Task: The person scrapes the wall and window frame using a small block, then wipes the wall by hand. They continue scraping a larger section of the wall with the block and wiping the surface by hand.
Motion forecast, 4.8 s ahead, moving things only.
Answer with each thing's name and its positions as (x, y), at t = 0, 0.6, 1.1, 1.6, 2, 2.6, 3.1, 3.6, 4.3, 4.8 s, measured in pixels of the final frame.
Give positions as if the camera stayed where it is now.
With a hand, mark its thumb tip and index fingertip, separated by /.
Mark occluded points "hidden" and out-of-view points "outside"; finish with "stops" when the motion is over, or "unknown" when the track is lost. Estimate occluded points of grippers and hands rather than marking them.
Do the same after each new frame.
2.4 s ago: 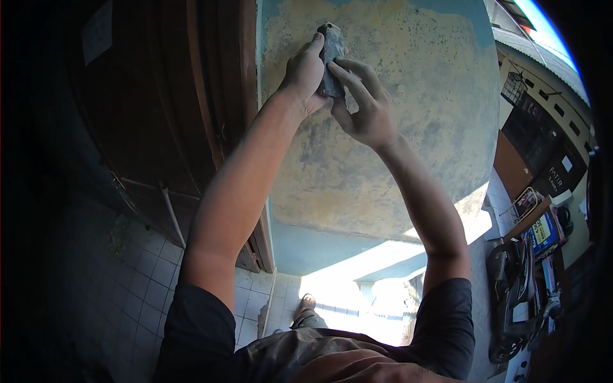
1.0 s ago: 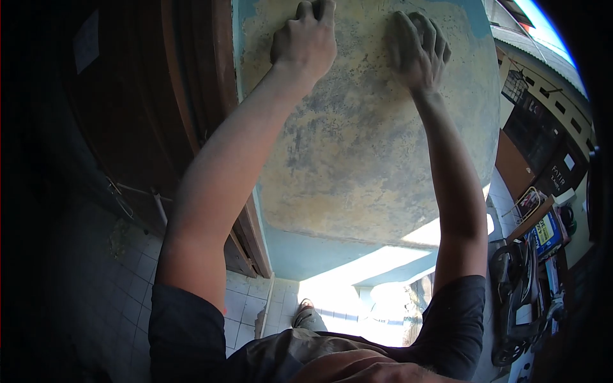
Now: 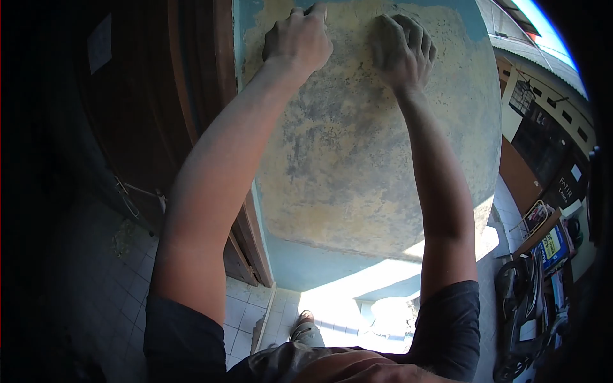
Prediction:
dark gray sanding block: (307, 14) (308, 18) (309, 14) (310, 10) (304, 11) (267, 181) (240, 220) (306, 144) outside (322, 15)
left hand: (318, 23)/(317, 10) (311, 23)/(309, 15) (307, 7)/(301, 5) (315, 19)/(315, 2) (311, 18)/(302, 1) (242, 147)/(270, 152) (207, 192)/(244, 174) (273, 142)/(282, 105) outside outside
right hand: (376, 37)/(381, 16) (387, 59)/(393, 37) (391, 67)/(397, 46) (388, 73)/(398, 52) (392, 72)/(398, 51) (278, 210)/(298, 172) (269, 251)/(271, 236) (301, 151)/(316, 95) outside (322, 24)/outside

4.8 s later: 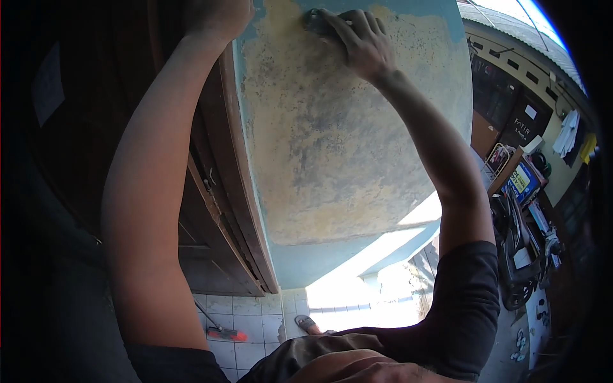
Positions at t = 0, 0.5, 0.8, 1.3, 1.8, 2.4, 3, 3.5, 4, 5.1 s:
dark gray sanding block: (333, 25) (319, 36) outside (291, 9) (267, 32) (285, 148) (309, 168) (275, 114) (275, 51) (326, 95)
right hand: (331, 34)/(327, 8) (313, 48)/(307, 24) outside (284, 16)/outside (259, 43)/(247, 20) (290, 153)/(271, 145) (313, 160)/(297, 153) (285, 121)/(269, 110) (283, 64)/(267, 47) (313, 105)/(314, 84)

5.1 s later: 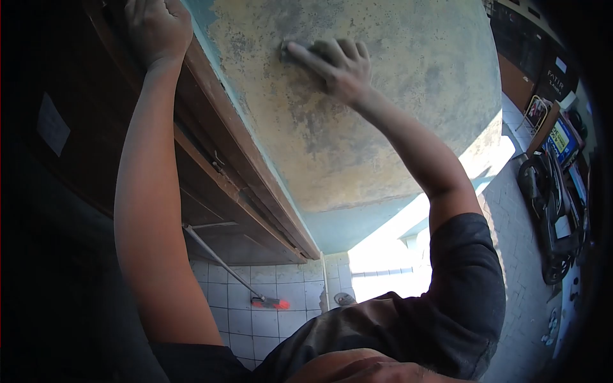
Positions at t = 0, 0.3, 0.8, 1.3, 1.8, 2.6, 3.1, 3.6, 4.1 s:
dark gray sanding block: (312, 54) (350, 9) (339, 132) (326, 167) (300, 168) hidden hidden (265, 32) (296, 45)
right hand: (303, 68)/(293, 46) (350, 32)/(340, 12) (340, 135)/(324, 132) (327, 166)/(310, 164) (304, 174)/(284, 175) (274, 80)/(252, 67) outside (256, 36)/(236, 20) (290, 55)/(272, 39)

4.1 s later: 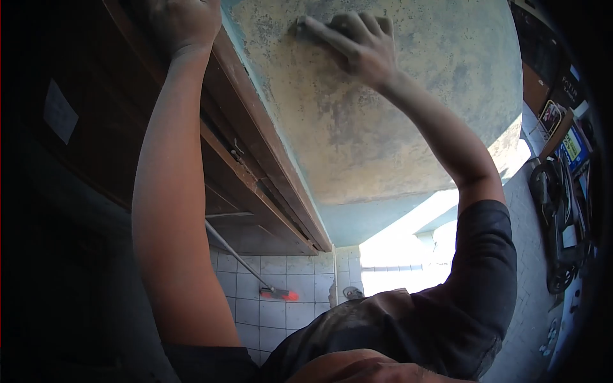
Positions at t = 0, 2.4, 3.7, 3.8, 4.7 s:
dark gray sanding block: (328, 32) (413, 0) (394, 108) outside (378, 171)
left hand: outside outside (326, 55)/(301, 17) unknown
right hand: (320, 42)/(303, 24) (401, 14)/outside (396, 99)/(380, 92) outside (378, 182)/(372, 163)

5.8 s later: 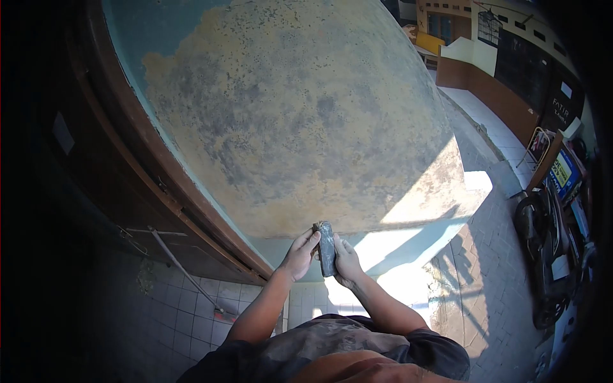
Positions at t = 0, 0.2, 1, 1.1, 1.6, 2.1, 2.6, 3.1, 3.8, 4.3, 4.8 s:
dark gray sanding block: (326, 249) (246, 146) (275, 67) (279, 57) (306, 104) (298, 102) (282, 98) (243, 73) (268, 52) (349, 79) (375, 99)
left hand: (317, 229)/(326, 227) (239, 134)/(239, 124) (216, 0)/outside (295, 61)/(294, 42) (318, 110)/(325, 93) (306, 106)/(312, 88) (290, 105)/(297, 89) (257, 77)/(256, 60) (285, 51)/(280, 34) (356, 88)/(368, 71) (378, 103)/(397, 96)
right hand: (335, 232)/(324, 238) (372, 166)/(371, 163) outside outside outside outside outside (323, 6)/outside outside outside outside

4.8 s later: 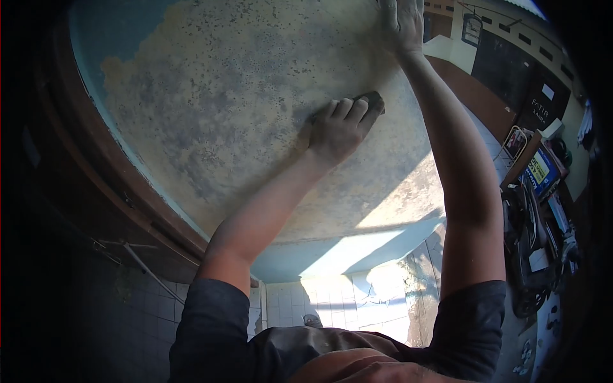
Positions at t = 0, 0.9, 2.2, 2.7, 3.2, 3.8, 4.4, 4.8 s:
dark gray sanding block: (358, 109) (380, 101) (405, 134) (334, 14) (215, 41) (167, 72) (360, 37) (384, 82)
left hand: (362, 114)/(383, 106) (380, 98)/(396, 82) (411, 143)/(425, 134) (337, 25)/(338, 5) (162, 100)/(146, 70) (145, 104)/(128, 78) (146, 106)/(132, 80) (152, 113)/(136, 85)
right hand: outside (428, 135)/(434, 119) (434, 157)/(438, 145) (355, 48)/(355, 12) (222, 50)/(212, 36) (180, 64)/(145, 62) (351, 14)/(371, 3) (368, 79)/(388, 72)

